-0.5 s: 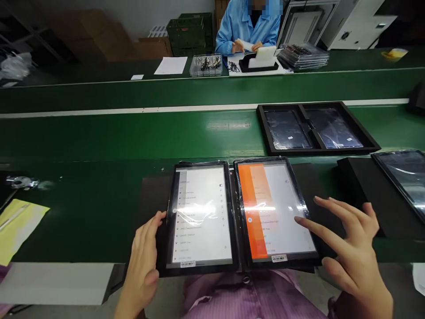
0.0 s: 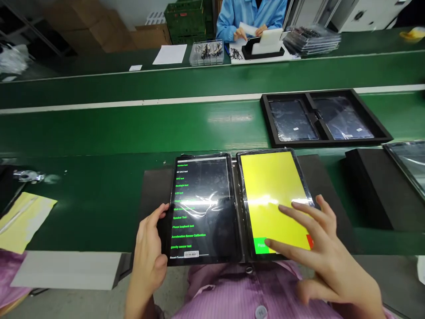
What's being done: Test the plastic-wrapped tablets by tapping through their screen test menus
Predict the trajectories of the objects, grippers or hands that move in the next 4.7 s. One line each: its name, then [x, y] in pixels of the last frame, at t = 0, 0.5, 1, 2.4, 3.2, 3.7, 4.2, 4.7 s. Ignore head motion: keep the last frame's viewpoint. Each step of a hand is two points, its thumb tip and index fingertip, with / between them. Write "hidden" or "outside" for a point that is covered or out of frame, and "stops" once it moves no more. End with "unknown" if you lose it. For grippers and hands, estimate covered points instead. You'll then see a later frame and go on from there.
plastic-wrapped tablet: [203, 208] [203, 208] [203, 208] [203, 208] [203, 208] [201, 211] [205, 212] [205, 188]
plastic-wrapped tablet: [276, 204] [276, 204] [276, 204] [276, 204] [281, 207] [280, 206] [281, 202] [277, 194]
left hand: [157, 266]/[164, 205] [165, 267]/[179, 218] [149, 268]/[167, 208] [232, 187]/[234, 159] [213, 164]/[212, 160] [227, 152]/[216, 157] [232, 151]/[219, 158] [226, 165]/[216, 152]
right hand: [287, 295]/[265, 240] [293, 247]/[278, 210] [322, 240]/[310, 203] [296, 151]/[269, 148] [316, 145]/[274, 155] [299, 133]/[273, 139] [281, 144]/[282, 151] [276, 153]/[289, 143]

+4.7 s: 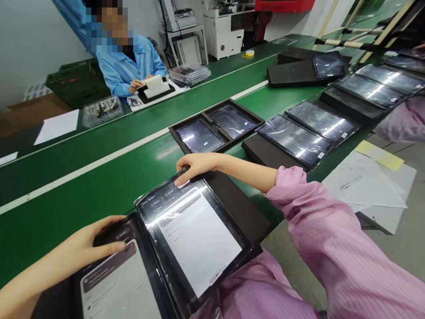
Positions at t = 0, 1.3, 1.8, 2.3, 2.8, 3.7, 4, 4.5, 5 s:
plastic-wrapped tablet: [120, 279] outside stops
plastic-wrapped tablet: [193, 232] [189, 246] stops
left hand: [132, 236]/[129, 222] [143, 241]/[157, 230] [147, 249]/[153, 225] [146, 280]/[149, 221] [110, 255]/[122, 224] [76, 267]/[93, 253] [80, 272]/[91, 259] [82, 294]/[93, 257] [78, 260]/[88, 252]
right hand: [178, 193]/[186, 177] [210, 199]/[213, 188] [211, 198]/[211, 190] [224, 224]/[214, 211] [225, 234]/[217, 217] [219, 225]/[212, 209] [224, 222]/[211, 209] [223, 220]/[210, 208] [221, 218]/[209, 207]

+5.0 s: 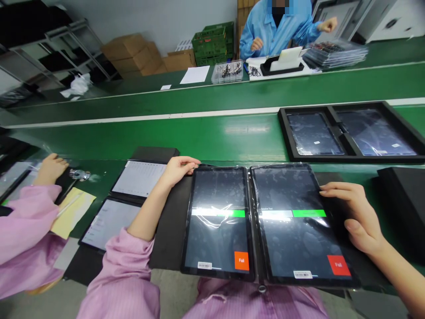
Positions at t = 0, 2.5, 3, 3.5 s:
left hand: [198, 165]/[198, 163] [166, 210]/[168, 197] [189, 240]/[182, 192] [195, 239]/[189, 194]

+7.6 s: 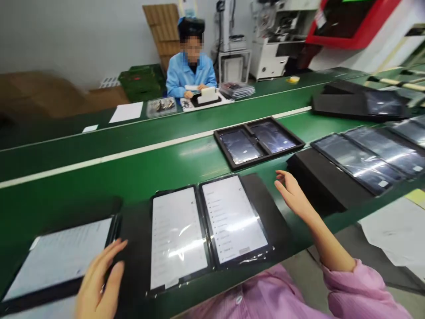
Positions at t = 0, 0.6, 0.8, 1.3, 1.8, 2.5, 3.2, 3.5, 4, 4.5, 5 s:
left hand: [118, 263]/[126, 246] [152, 238]/[139, 221] [153, 239]/[139, 221] [151, 248]/[145, 224] [132, 242]/[137, 231] [136, 260]/[154, 222] [188, 190]/[191, 192] [187, 186]/[192, 192] [186, 188]/[192, 189] [185, 187]/[191, 185] [185, 182]/[186, 196]
right hand: [273, 180]/[271, 172] [253, 191]/[242, 196] [239, 214]/[229, 217] [258, 201]/[238, 206] [246, 205]/[234, 212] [258, 183]/[242, 184] [226, 184]/[222, 181] [223, 179]/[223, 181] [227, 181]/[223, 181] [230, 185]/[221, 181] [231, 179]/[222, 180]

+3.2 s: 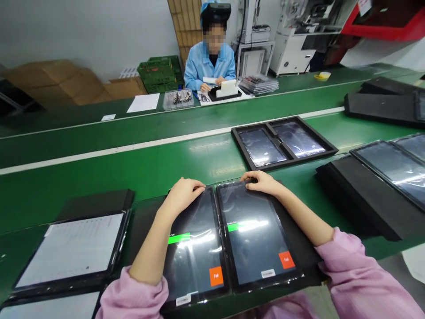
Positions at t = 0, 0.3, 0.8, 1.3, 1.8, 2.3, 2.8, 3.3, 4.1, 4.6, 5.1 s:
plastic-wrapped tablet: [193, 248] [193, 248] [193, 248] [193, 248] [194, 246] [191, 248] [190, 248] [194, 236] [194, 246] stops
plastic-wrapped tablet: [256, 232] [256, 232] [256, 232] [256, 232] [257, 232] [256, 231] [257, 229] [257, 222] [255, 229] stops
left hand: [205, 190]/[207, 193] [203, 186]/[208, 193] [202, 188]/[208, 189] [202, 187]/[206, 185] [203, 182]/[202, 197] [198, 193]/[196, 190] [197, 190]/[195, 190] [201, 183]/[198, 188] [193, 186]/[200, 182] [212, 209]/[215, 214] [203, 242]/[215, 190]
right hand: [245, 188]/[240, 183] [244, 181]/[241, 184] [248, 185]/[242, 184] [251, 189]/[240, 183] [252, 183]/[241, 183] [255, 184]/[243, 184] [255, 180]/[248, 183] [250, 185]/[246, 178] [256, 174]/[252, 172] [267, 201]/[268, 196] [257, 200]/[263, 172]

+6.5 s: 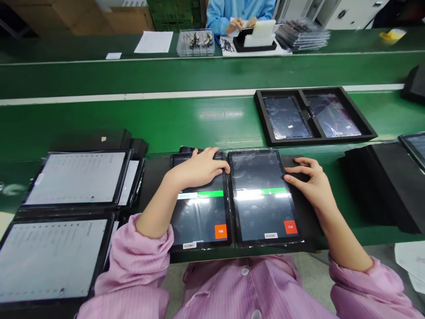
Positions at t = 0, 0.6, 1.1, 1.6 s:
left hand: [222, 168]/[227, 175] [219, 163]/[226, 170] [219, 161]/[226, 159] [182, 155]/[179, 155]

